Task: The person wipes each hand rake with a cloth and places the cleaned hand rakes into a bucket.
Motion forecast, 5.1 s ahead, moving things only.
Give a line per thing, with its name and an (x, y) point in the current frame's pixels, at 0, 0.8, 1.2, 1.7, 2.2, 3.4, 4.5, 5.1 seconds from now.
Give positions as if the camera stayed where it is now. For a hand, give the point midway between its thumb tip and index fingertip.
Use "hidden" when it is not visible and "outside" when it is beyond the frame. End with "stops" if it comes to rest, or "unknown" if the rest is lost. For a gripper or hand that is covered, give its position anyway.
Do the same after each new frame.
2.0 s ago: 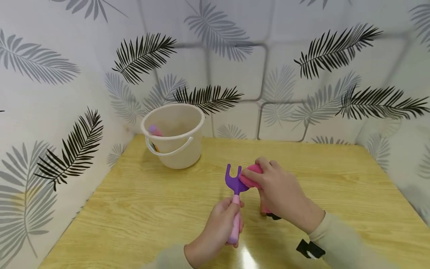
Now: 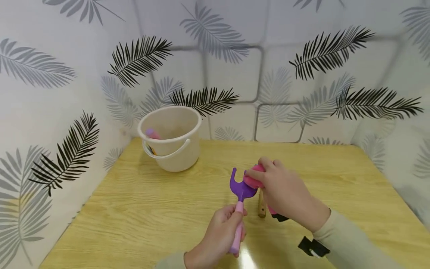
purple hand rake with pink handle: (241, 203) (233, 199) (232, 198) (243, 208) (243, 209) (178, 133) (161, 138) (160, 136)
pink cloth with black trim: (255, 176) (257, 181) (255, 184) (241, 171) (237, 190) (274, 187) (296, 204) (298, 189)
left hand: (245, 206) (239, 201) (238, 201) (247, 208) (248, 209) (182, 139) (173, 137) (224, 156)
right hand: (254, 177) (250, 174) (247, 178) (239, 173) (238, 193) (263, 182) (284, 198) (285, 184)

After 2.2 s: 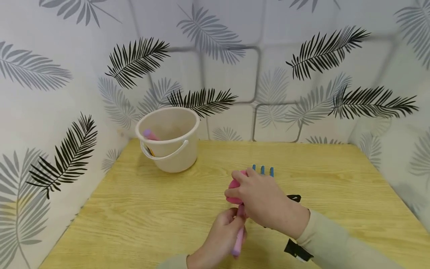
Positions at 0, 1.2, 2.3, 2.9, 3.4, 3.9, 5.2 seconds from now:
purple hand rake with pink handle: (241, 209) (176, 135) (160, 139) (157, 137) stops
blue hand rake with wooden handle: (263, 172) (263, 172) (263, 172) (263, 172) (262, 189) (259, 186) (238, 198)
pink cloth with black trim: (235, 191) (272, 186) (294, 203) (296, 188) (294, 194) (298, 196) (242, 183)
left hand: (246, 209) (180, 140) (171, 138) (223, 156) (261, 200) (259, 198) (244, 202)
right hand: (236, 193) (261, 182) (282, 198) (283, 184) (281, 189) (285, 191) (244, 184)

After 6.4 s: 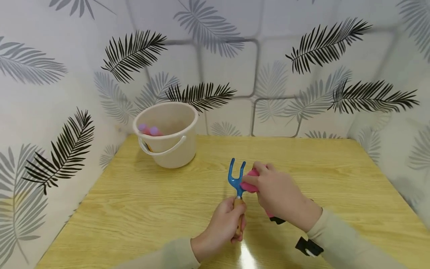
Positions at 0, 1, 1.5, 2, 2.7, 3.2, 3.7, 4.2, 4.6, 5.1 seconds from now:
blue hand rake with wooden handle: (239, 197) (237, 199) (239, 204) (238, 202) (240, 203) (243, 206) (241, 203) stops
pink cloth with black trim: (251, 182) (259, 168) (243, 187) (238, 184) (241, 180) (251, 176) (248, 185) (250, 181) (256, 180) (256, 183)
left hand: (245, 202) (244, 205) (246, 209) (246, 208) (247, 209) (250, 211) (249, 210) stops
right hand: (251, 181) (255, 173) (244, 186) (239, 182) (241, 180) (250, 178) (248, 184) (249, 181) (255, 180) (253, 183)

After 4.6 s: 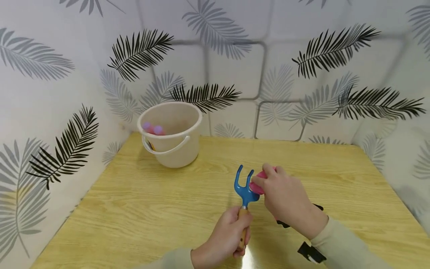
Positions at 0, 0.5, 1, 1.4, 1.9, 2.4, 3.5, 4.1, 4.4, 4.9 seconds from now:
pink cloth with black trim: (259, 183) (259, 186) (266, 183) (255, 193) (253, 190) (254, 191) (265, 192) (270, 179) (262, 191) (267, 182)
right hand: (258, 183) (257, 186) (261, 184) (256, 193) (253, 191) (254, 191) (263, 193) (267, 181) (261, 189) (264, 185)

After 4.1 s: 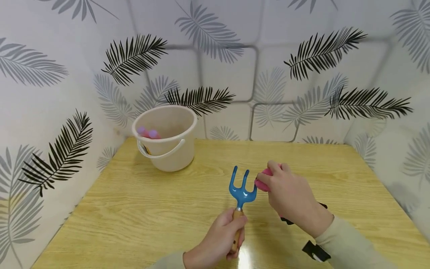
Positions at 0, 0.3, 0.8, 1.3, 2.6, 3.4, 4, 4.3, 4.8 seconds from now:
blue hand rake with wooden handle: (239, 208) (236, 205) (240, 208) (238, 204) (246, 207) (248, 211) (244, 210) (243, 209) (240, 205)
pink cloth with black trim: (265, 180) (257, 192) (261, 183) (253, 194) (249, 188) (248, 190) (262, 194) (260, 195) (266, 188)
left hand: (246, 214) (244, 210) (246, 212) (245, 208) (253, 214) (254, 218) (250, 216) (250, 214) (247, 209)
right hand: (261, 182) (256, 190) (259, 185) (253, 194) (249, 190) (248, 189) (259, 193) (258, 194) (262, 186)

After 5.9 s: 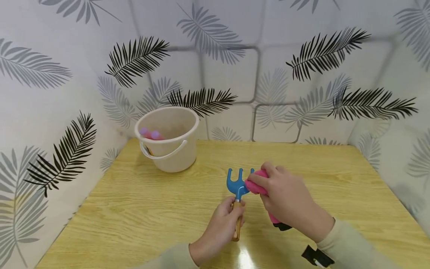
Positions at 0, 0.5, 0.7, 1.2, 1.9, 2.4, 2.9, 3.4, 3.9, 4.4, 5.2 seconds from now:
blue hand rake with wooden handle: (238, 200) (240, 204) (240, 204) (241, 205) (241, 208) (243, 211) (246, 210) (239, 204) (238, 212) (242, 207) (242, 211)
pink cloth with black trim: (259, 183) (259, 182) (260, 182) (266, 176) (256, 174) (255, 193) (259, 184) (250, 196) (240, 196) (238, 175) (247, 185)
left hand: (244, 199) (246, 205) (246, 205) (247, 205) (248, 208) (250, 210) (253, 209) (247, 206) (246, 210) stops
right hand: (252, 183) (253, 181) (254, 181) (258, 177) (252, 175) (253, 191) (258, 183) (249, 194) (241, 196) (237, 178) (246, 186)

